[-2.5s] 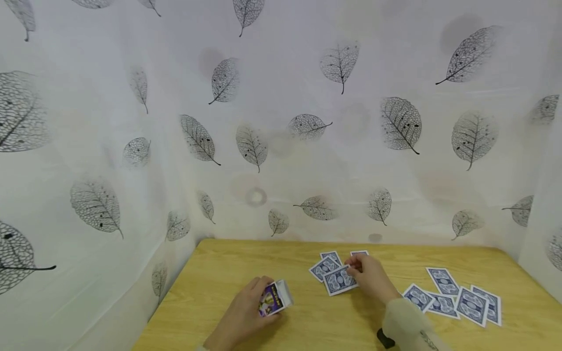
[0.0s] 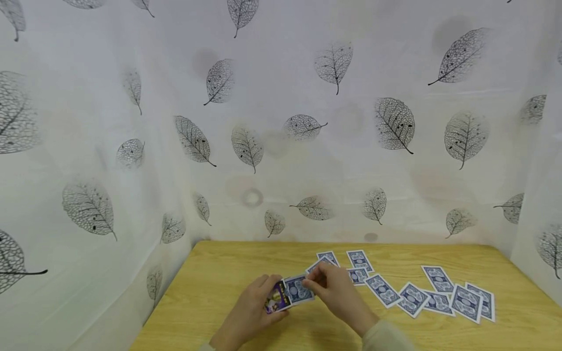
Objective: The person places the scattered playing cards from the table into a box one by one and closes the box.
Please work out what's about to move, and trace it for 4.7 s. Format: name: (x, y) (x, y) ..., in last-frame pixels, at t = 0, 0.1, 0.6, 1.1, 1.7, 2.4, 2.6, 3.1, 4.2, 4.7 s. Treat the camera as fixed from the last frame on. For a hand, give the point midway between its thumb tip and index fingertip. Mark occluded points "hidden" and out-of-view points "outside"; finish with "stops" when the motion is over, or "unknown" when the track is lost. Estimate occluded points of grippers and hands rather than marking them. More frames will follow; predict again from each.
blue-backed playing card: (320, 264) (320, 264) (320, 264) (320, 264) (320, 264) (320, 264) (320, 269) (322, 267) (326, 273) (330, 275)
blue-backed playing card: (356, 276) (356, 276) (356, 276) (356, 276) (356, 276) (356, 276) (356, 276) (356, 276) (343, 292) (346, 285)
right hand: (305, 284) (302, 284) (292, 287) (286, 287) (287, 288) (321, 269) (324, 268) (325, 269) (331, 270) (335, 263)

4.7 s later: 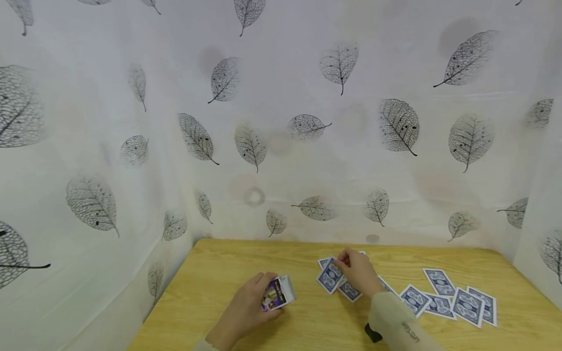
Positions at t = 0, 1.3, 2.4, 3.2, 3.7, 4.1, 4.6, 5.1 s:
blue-backed playing card: (332, 276) (309, 276) (296, 278) (288, 284) (285, 286) (285, 286) (284, 286) hidden
right hand: (337, 264) (322, 265) (309, 270) (293, 281) (289, 284) (287, 284) (284, 284) (281, 286)

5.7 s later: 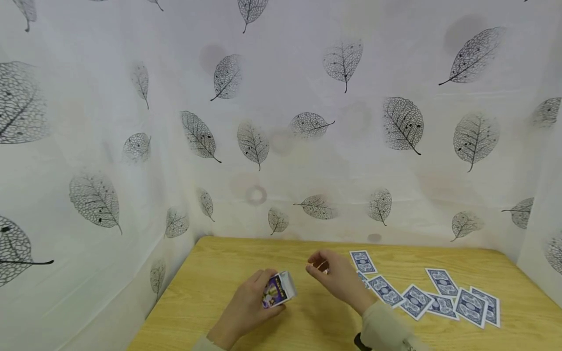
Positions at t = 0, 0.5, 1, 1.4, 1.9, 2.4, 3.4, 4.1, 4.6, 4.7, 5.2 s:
blue-backed playing card: (363, 280) (363, 280) (353, 284) (349, 282) (348, 281) (343, 270) (300, 270) (290, 282) (284, 283) stops
blue-backed playing card: (364, 261) (364, 261) (364, 261) (354, 258) (349, 258) (356, 263) stops
right hand: (307, 267) (341, 273) (354, 284) (350, 281) (350, 274) (350, 262) (317, 264) (304, 274) (292, 281) (290, 282) (286, 286)

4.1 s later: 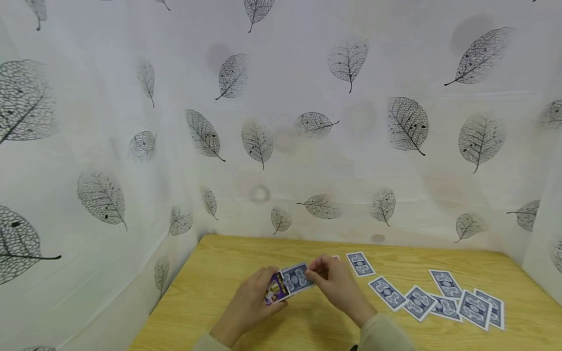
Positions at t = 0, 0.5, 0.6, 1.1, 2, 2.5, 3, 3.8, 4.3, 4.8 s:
blue-backed playing card: (335, 258) (335, 258) (335, 258) (335, 258) (335, 264) (335, 267) (335, 285) (336, 286) (336, 287) (341, 293)
right hand: (307, 273) (295, 280) (294, 281) (289, 285) (318, 267) (334, 285) (332, 296) (336, 288) (337, 290) (341, 293)

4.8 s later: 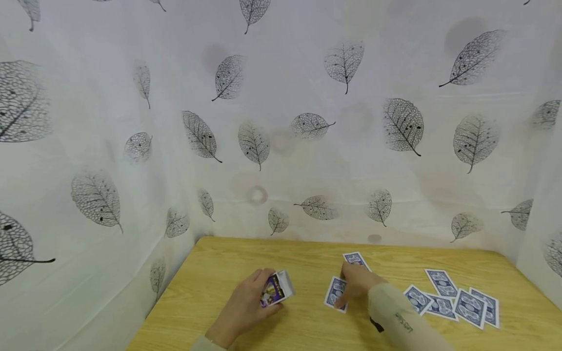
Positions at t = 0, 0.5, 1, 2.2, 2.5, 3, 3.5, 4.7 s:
blue-backed playing card: (338, 293) (345, 291) (343, 278) (304, 281) (301, 283) (295, 285) (289, 287) hidden
right hand: (338, 293) (352, 283) (353, 277) (319, 281) (314, 283) (302, 285) (292, 287) (300, 281)

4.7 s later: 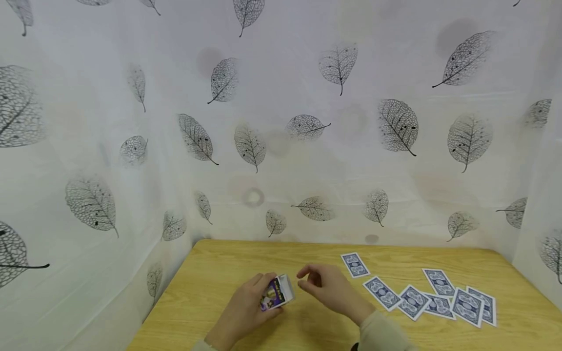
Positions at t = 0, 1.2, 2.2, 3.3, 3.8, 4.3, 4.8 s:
blue-backed playing card: (355, 264) (331, 294) (332, 293) (330, 273) (320, 274) (306, 279) (298, 284)
right hand: (298, 282) (333, 282) (337, 292) (340, 272) (331, 273) (320, 278) (312, 283)

